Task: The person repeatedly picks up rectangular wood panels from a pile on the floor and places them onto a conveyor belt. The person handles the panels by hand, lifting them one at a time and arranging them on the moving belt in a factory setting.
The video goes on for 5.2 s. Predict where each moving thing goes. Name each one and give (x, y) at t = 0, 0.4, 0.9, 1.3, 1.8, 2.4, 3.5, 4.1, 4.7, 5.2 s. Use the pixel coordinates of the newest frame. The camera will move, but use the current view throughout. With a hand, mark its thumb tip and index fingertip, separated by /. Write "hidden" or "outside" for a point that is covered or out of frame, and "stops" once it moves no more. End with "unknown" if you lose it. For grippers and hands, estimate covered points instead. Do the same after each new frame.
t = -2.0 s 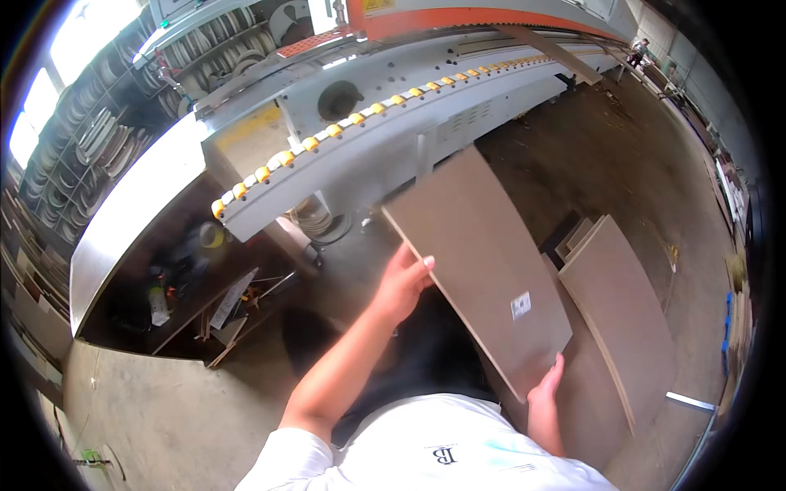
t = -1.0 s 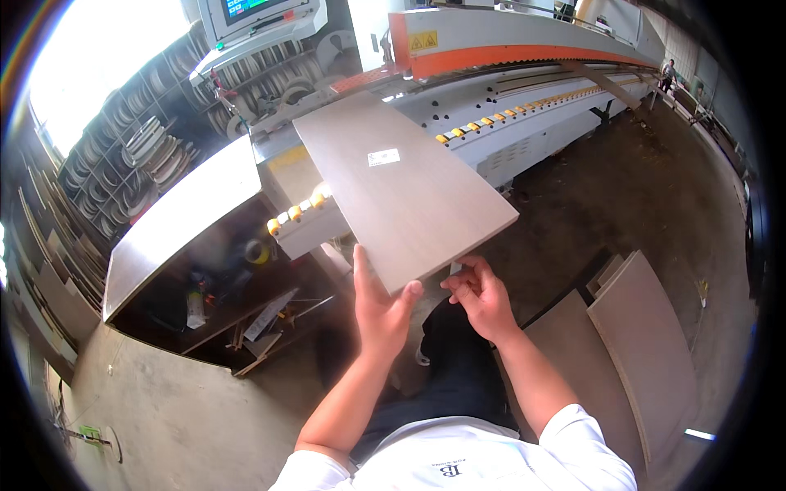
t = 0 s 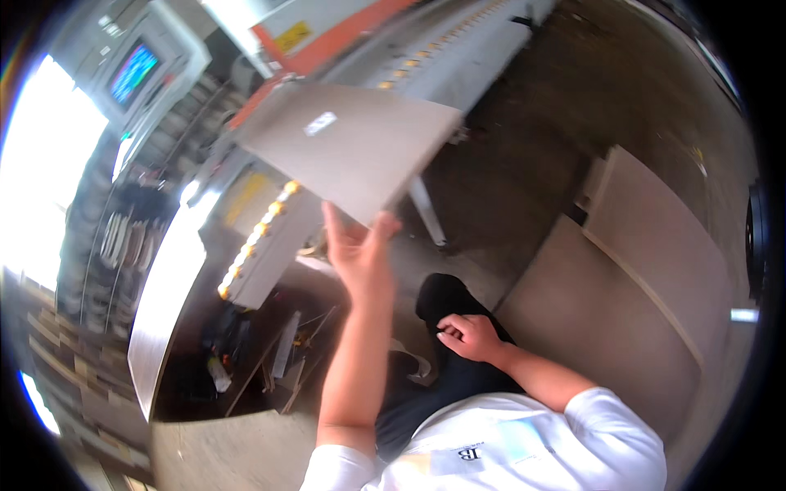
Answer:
brown wood panel with white label: (350, 141) (490, 116) outside outside outside outside outside outside outside hidden
wide brown wood panel: (661, 245) (661, 245) (661, 245) (666, 248) (668, 247) (630, 261) (571, 275) (456, 229) (380, 257) (309, 271)
left hand: (387, 213)/(335, 193) (414, 168)/(373, 154) (480, 324)/(480, 316) (484, 321)/(484, 313) (489, 317)/(489, 309) (531, 309)/(530, 307) (512, 305)/(517, 298) (363, 291)/(367, 262) (349, 355)/(336, 307) (348, 402)/(309, 355)
right hand: (442, 336)/(444, 328) (442, 342)/(443, 333) (578, 272)/(572, 274) (643, 272)/(633, 281) (644, 270)/(631, 281) (600, 300)/(591, 317) (670, 357)/(658, 363) (640, 325)/(623, 324) (583, 342)/(566, 356) (476, 361)/(463, 365)

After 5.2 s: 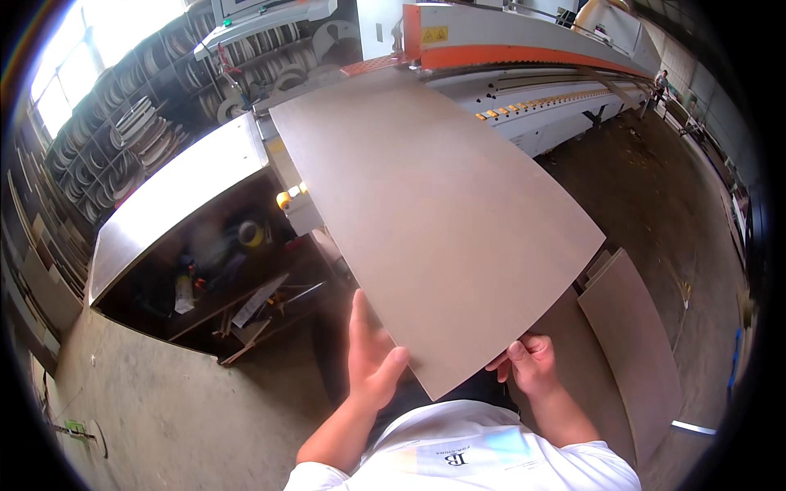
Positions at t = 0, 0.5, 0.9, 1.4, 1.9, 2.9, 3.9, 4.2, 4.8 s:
wide brown wood panel: (424, 209) (443, 205) (481, 182) (631, 111) stops
long brown wood panel: (634, 344) (634, 344) (634, 344) (634, 344) (636, 347) (609, 354) (562, 355) (557, 347) (523, 256)
left hand: (399, 344)/(357, 292) (432, 326)/(384, 273) (493, 276)/(443, 234) (485, 352)/(488, 341) (477, 349)/(480, 342) (484, 346)/(485, 341) (525, 348)/(527, 347) (523, 348)/(528, 344) (465, 280)/(471, 264)
right hand: (512, 342)/(493, 347) (538, 327)/(520, 336) (568, 286)/(553, 291) (571, 331)/(561, 332) (616, 384)/(611, 383) (577, 387)/(571, 386) (593, 477)/(594, 487) (585, 480)/(575, 481) (612, 421)/(596, 418)

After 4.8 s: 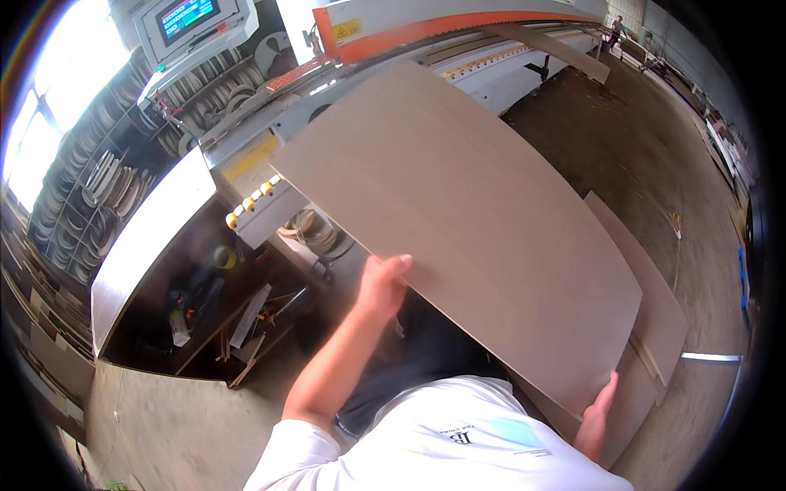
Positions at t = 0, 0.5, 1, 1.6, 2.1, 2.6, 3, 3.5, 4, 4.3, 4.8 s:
long brown wood panel: (473, 221) (428, 213) (412, 235) (403, 227) (448, 173) (576, 49) stops
left hand: (406, 256)/(413, 240) (329, 240)/(333, 213) (353, 282)/(317, 253) (357, 282)/(316, 250) (422, 227)/(377, 199) (456, 304)/(461, 295) (447, 324)/(454, 316) (468, 395)/(447, 404) (471, 414)/(442, 405) (478, 419)/(451, 417) (497, 392)/(484, 379)
right hand: (616, 369)/(600, 369) (629, 347)/(612, 338) (574, 370)/(559, 365) (560, 371)/(552, 364) (600, 299)/(589, 289) (561, 282)/(548, 274) (518, 330)/(522, 339) stops

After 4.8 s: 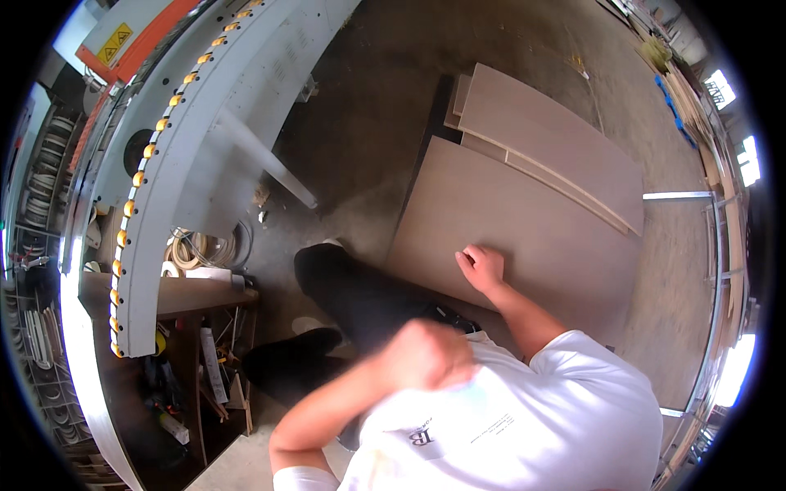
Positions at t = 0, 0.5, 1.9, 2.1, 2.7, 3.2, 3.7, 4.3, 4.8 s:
large brown wood panel: (518, 233) (527, 238) (492, 241) (477, 242) (392, 185) (298, 188) (291, 206) (274, 240) (293, 163)
left hand: (471, 373)/(450, 363) (435, 261)/(432, 257) (451, 293)/(457, 288) (441, 294)/(448, 290) (345, 312)/(349, 289) (187, 325)/(188, 300) (226, 369)/(186, 333) (230, 391)/(187, 359) (245, 307)/(195, 284)
right hand: (459, 253)/(468, 259) (529, 310)/(512, 318) (627, 316)/(627, 317) (617, 317)/(616, 321) (605, 279)/(589, 276) (588, 229)/(564, 226) (579, 270)/(561, 261) (527, 356)/(507, 341) (552, 246)/(530, 230)

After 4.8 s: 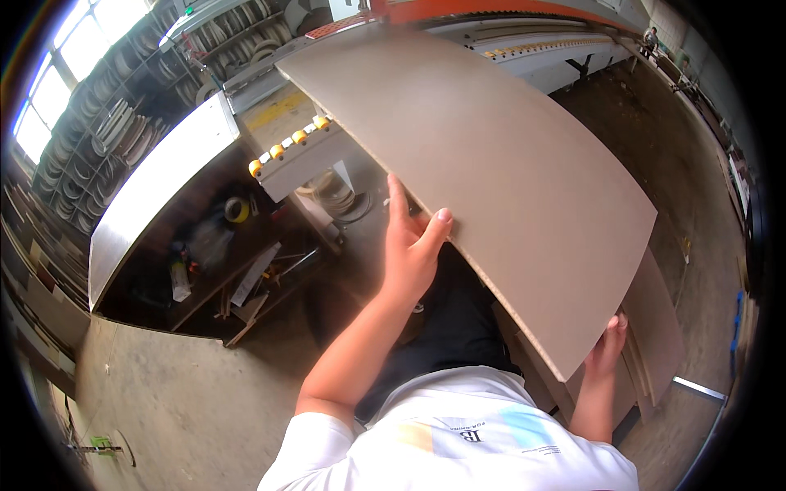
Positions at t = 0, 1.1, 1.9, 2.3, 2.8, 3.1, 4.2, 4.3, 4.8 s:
large brown wood panel: (485, 172) (625, 57) stops
medium brown wood panel: hidden (589, 343) (583, 342) (571, 317) (555, 325) (555, 329) (502, 198) (488, 185) (441, 161)
left hand: (444, 212)/(394, 180) (477, 310)/(485, 303) (479, 312)/(488, 305) (477, 307)/(485, 300) (491, 270)/(482, 258) (492, 273)/(482, 264) (461, 214)/(462, 207) (425, 187)/(426, 182) (414, 202)/(388, 174)
right hand: (614, 321)/(605, 306) (520, 329)/(525, 323) (504, 320)/(507, 305) (498, 278)/(503, 267) (589, 405)/(596, 412) (593, 406)/(593, 420) (586, 329)/(574, 328) (581, 312)/(568, 310) (526, 297)/(517, 282)

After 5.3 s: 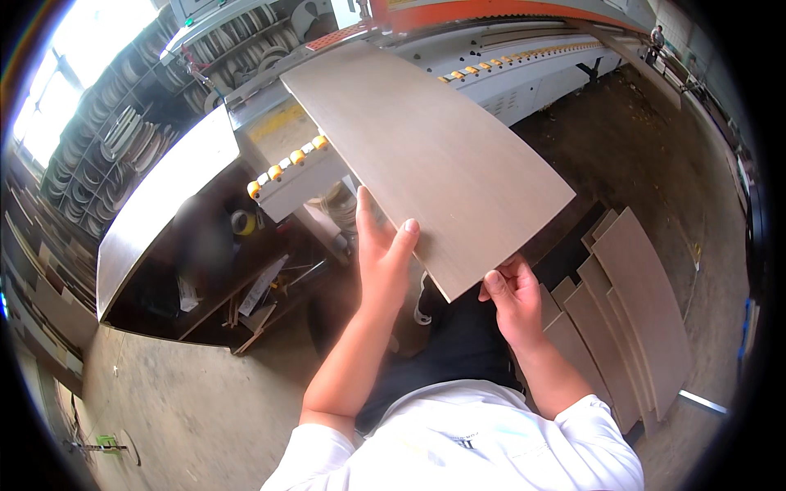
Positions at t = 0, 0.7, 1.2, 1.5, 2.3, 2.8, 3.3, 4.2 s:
medium brown wood panel: (430, 160) (439, 138) (473, 116) (508, 99) (508, 99) hidden hidden hidden
small brown wood panel: (577, 362) (577, 362) (577, 362) (577, 362) (564, 376) (558, 341) (542, 328) (548, 304)
left hand: (413, 222)/(366, 195) (426, 187)/(378, 165) (472, 152)/(424, 131) (494, 174)/(477, 152) (492, 312)/(497, 309) (512, 314)/(511, 310) (490, 283)/(486, 280) (506, 299)/(516, 293)
right hand: (488, 275)/(488, 259) (503, 236)/(499, 235) (546, 196)/(534, 204) (529, 218)/(519, 217) (585, 406)/(599, 413) (567, 393)/(585, 397) (556, 381)/(576, 387) (579, 366)/(567, 367)

